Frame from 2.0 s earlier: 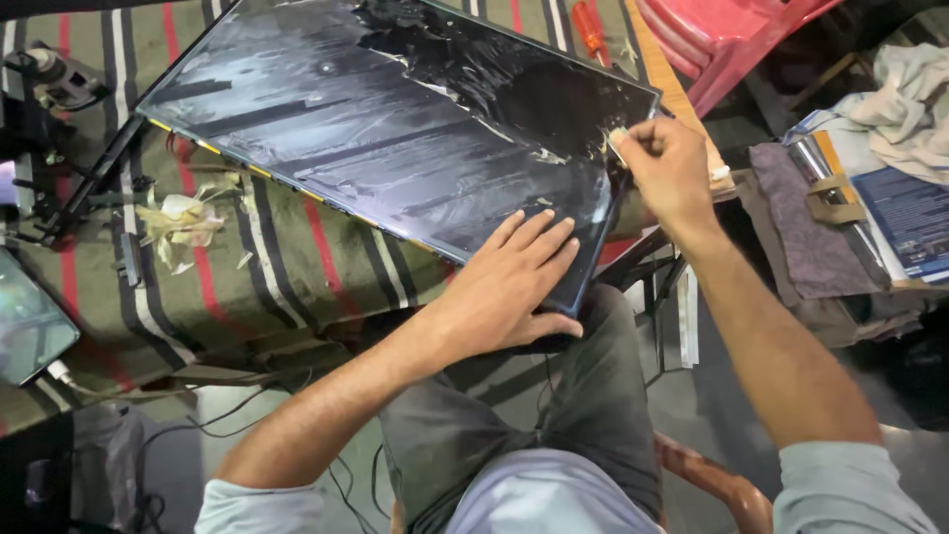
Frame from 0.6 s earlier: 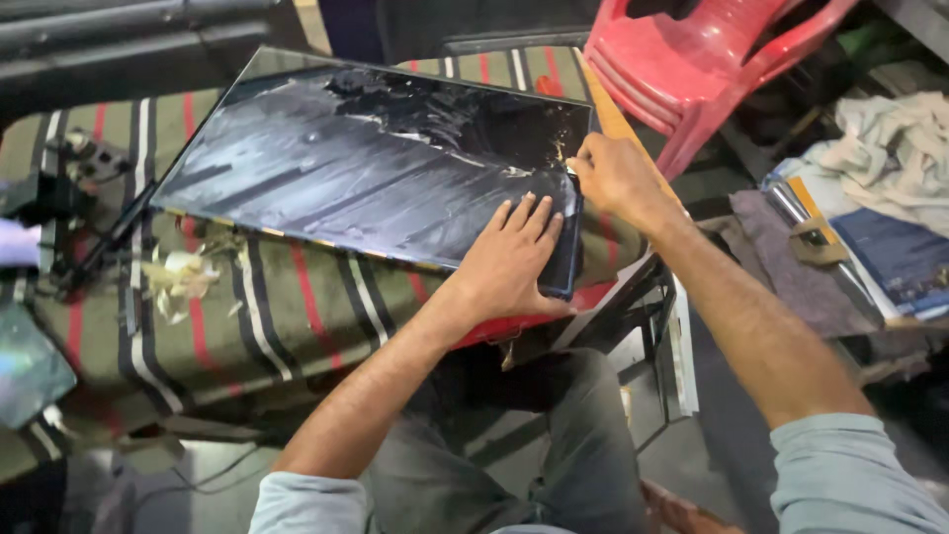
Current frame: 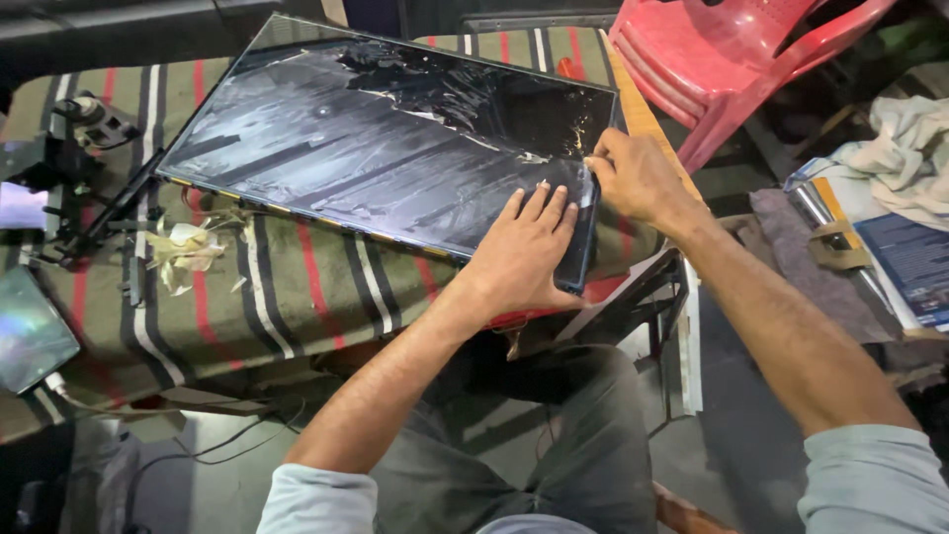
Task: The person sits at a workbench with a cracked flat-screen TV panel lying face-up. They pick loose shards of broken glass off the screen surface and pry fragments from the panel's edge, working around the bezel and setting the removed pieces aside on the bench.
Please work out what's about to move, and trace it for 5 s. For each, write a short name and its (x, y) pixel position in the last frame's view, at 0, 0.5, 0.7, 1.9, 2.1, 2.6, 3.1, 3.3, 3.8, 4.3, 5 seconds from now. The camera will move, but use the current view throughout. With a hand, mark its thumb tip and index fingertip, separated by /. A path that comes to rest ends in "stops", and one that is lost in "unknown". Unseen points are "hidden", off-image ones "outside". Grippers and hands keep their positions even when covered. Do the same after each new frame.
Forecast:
small white scraper blade: (590, 163) (608, 171) (607, 174) (599, 153) (601, 161) (611, 173) (609, 180) (609, 181) (609, 184) (638, 176) (640, 125)
left hand: (579, 310)/(568, 204) (592, 317)/(580, 205) (592, 315)/(580, 204) (589, 309)/(575, 199) (590, 313)/(576, 202) (592, 314)/(578, 201) (592, 318)/(576, 203) (577, 243)/(575, 186) (587, 185)/(601, 178) (593, 191)/(604, 185) (579, 190)/(604, 186)
right hand: (590, 159)/(599, 159) (610, 169)/(620, 170) (610, 171)/(622, 173) (601, 149)/(611, 149) (604, 157)/(612, 157) (611, 169)/(621, 169) (612, 180)/(620, 183) (608, 178)/(613, 185) (610, 184)/(610, 192) (637, 177)/(632, 175) (636, 129)/(635, 130)

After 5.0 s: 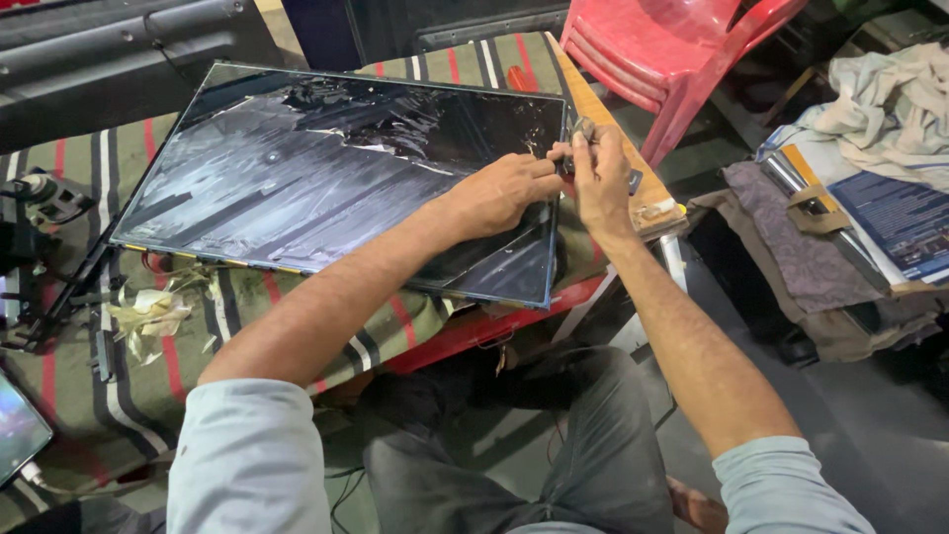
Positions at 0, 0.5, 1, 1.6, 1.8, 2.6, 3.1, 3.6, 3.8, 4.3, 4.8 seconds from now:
small white scraper blade: (583, 132) (577, 128) (562, 165) (562, 184) (563, 185) (549, 187) (571, 174) (571, 151) (561, 135) (551, 134) (562, 170)
left hand: (533, 203)/(556, 195) (491, 195)/(498, 186) (511, 187)/(512, 180) (534, 183)/(523, 180) (531, 181)/(530, 177) (532, 184)/(527, 177) (532, 196)/(545, 182) (530, 189)/(537, 187) (525, 192)/(539, 185) (524, 186)/(535, 181) (535, 183)/(514, 175)
right hand: (580, 136)/(580, 137) (573, 133)/(577, 136) (561, 172)/(566, 175) (562, 177)/(576, 194) (564, 182)/(577, 196) (552, 192)/(562, 185) (571, 172)/(576, 187) (572, 141)/(568, 150) (557, 122)/(561, 137) (551, 118)/(547, 133) (564, 163)/(554, 170)

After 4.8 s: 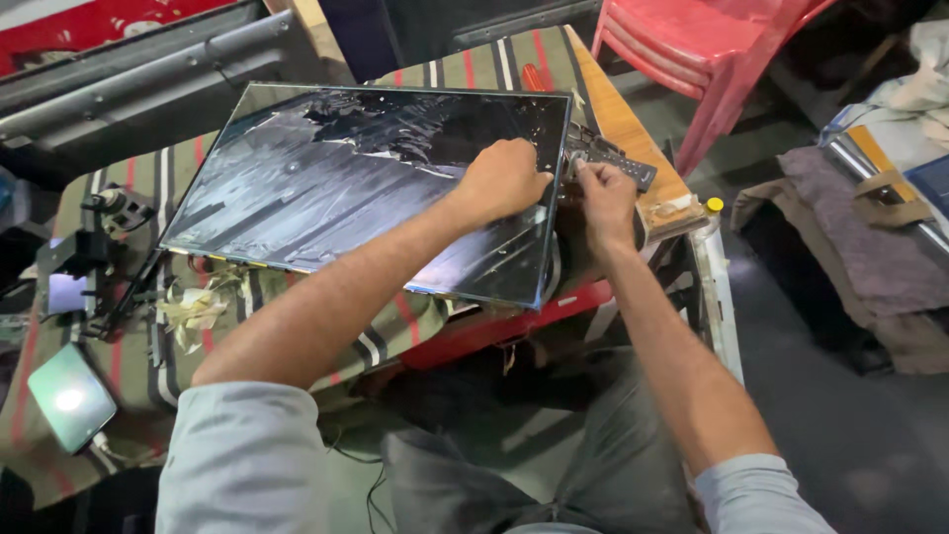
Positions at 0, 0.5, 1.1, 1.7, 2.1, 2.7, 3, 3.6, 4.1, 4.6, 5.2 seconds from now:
left hand: (547, 179)/(527, 172) (560, 205)/(543, 179) (554, 178)/(532, 188) (497, 166)/(489, 174) (480, 178)/(488, 176) (536, 273)/(516, 213) (543, 315)/(524, 226) (544, 315)/(524, 230) (555, 316)/(527, 225) (559, 319)/(528, 228) (562, 318)/(527, 227)
right hand: (577, 157)/(568, 164) (566, 159)/(565, 153) (565, 156)/(569, 137) (568, 156)/(570, 162) (561, 165)/(570, 168) (567, 156)/(580, 157) (572, 157)/(584, 158) (578, 170)/(587, 169) (572, 154)/(584, 157) (575, 166)/(587, 165) (582, 168)/(592, 168)

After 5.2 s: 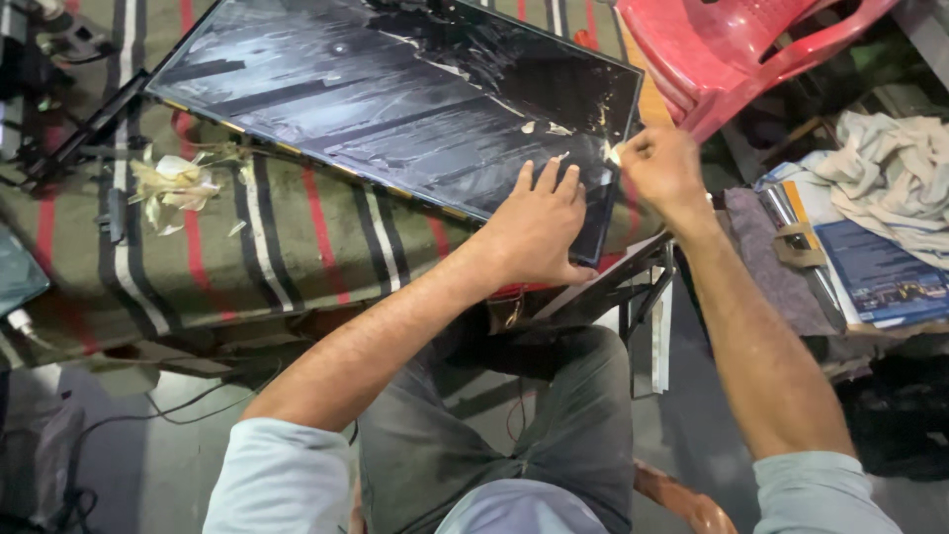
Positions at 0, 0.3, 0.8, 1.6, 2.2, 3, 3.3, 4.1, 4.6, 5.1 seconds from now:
small white scraper blade: (614, 154) (610, 143) (609, 150) (618, 162) (624, 112) (624, 111) (620, 112) (608, 138) (607, 145) (614, 148)
left hand: (588, 282)/(571, 187) (586, 282)/(572, 187) (587, 285)/(572, 187) (582, 159)/(606, 133) (583, 156)/(597, 153) (570, 160)/(588, 155) (513, 127)/(534, 122) (510, 128)/(515, 125) (523, 161)/(525, 157) (534, 162)/(530, 160)
right hand: (618, 147)/(624, 149) (611, 131)/(620, 134) (611, 145)/(622, 147) (617, 153)/(621, 162) (628, 108)/(627, 113) (626, 109)/(627, 114) (623, 107)/(623, 113) (609, 137)/(618, 142) (606, 142)/(616, 149) (616, 143)/(624, 146)

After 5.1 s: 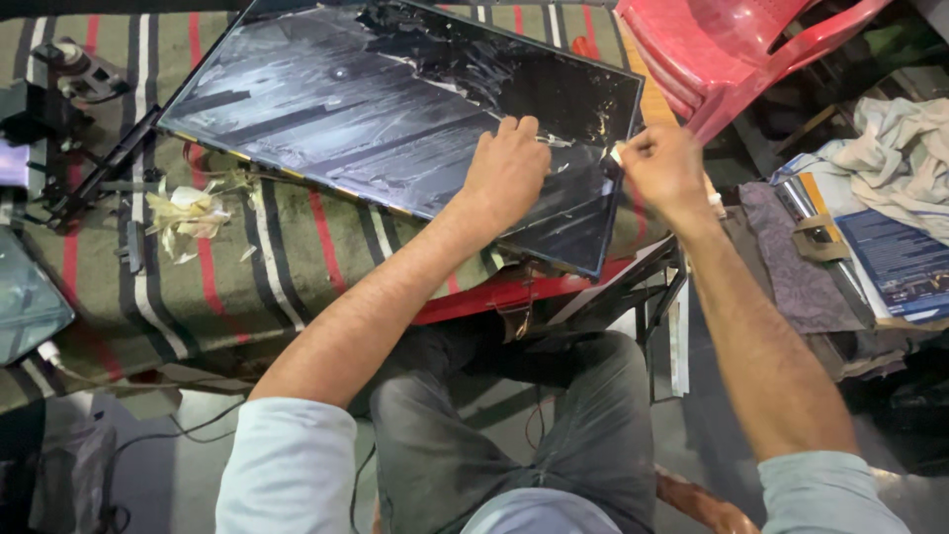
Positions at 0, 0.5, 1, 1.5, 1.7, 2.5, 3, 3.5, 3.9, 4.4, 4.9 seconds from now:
small white scraper blade: (617, 153) (609, 149) (606, 164) (605, 149) (606, 152) (626, 159) (614, 141) (607, 137) (603, 131) (602, 129) (614, 114)
left hand: (536, 172)/(532, 170) (548, 184)/(535, 174) (548, 183)/(537, 176) (544, 181)/(537, 176) (543, 180)/(537, 175) (614, 147)/(586, 133) (578, 144)/(569, 138) (576, 146)/(566, 142) (572, 146)/(559, 142) (571, 144)/(554, 143) (565, 140)/(542, 143)
right hand: (619, 147)/(627, 150) (607, 144)/(617, 148) (611, 161)/(619, 162) (603, 141)/(613, 145) (605, 148)/(616, 151) (629, 147)/(629, 158) (616, 135)/(614, 143) (611, 129)/(609, 142) (607, 127)/(607, 136) (606, 125)/(606, 135) (618, 113)/(620, 120)

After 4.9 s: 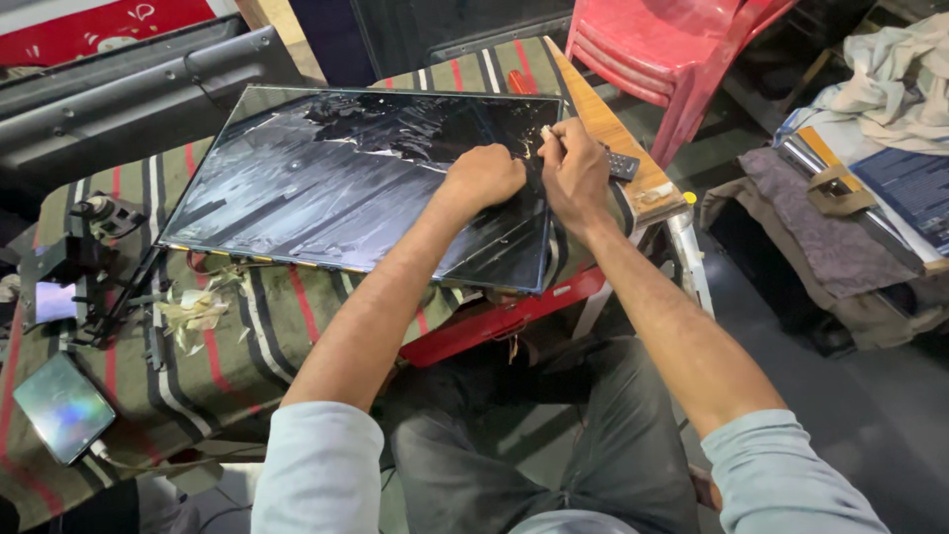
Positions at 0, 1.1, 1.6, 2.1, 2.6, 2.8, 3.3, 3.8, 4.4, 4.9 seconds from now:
small white scraper blade: (546, 133) (539, 132) (536, 159) (543, 167) (545, 158) (546, 161) (547, 178) (551, 165) stops
left hand: (518, 165)/(501, 172) (467, 169)/(466, 177) (438, 170)/(422, 189) (438, 195)/(435, 194) (456, 203)/(445, 196) (473, 213)/(451, 192) (487, 212)/(457, 194) stops
right hand: (548, 132)/(553, 137) (537, 124)/(542, 130) (536, 159)/(545, 156) (541, 165)/(551, 162) (542, 153)/(553, 151) (547, 158)/(556, 156) (549, 178)/(559, 177) (552, 160)/(560, 159) stops

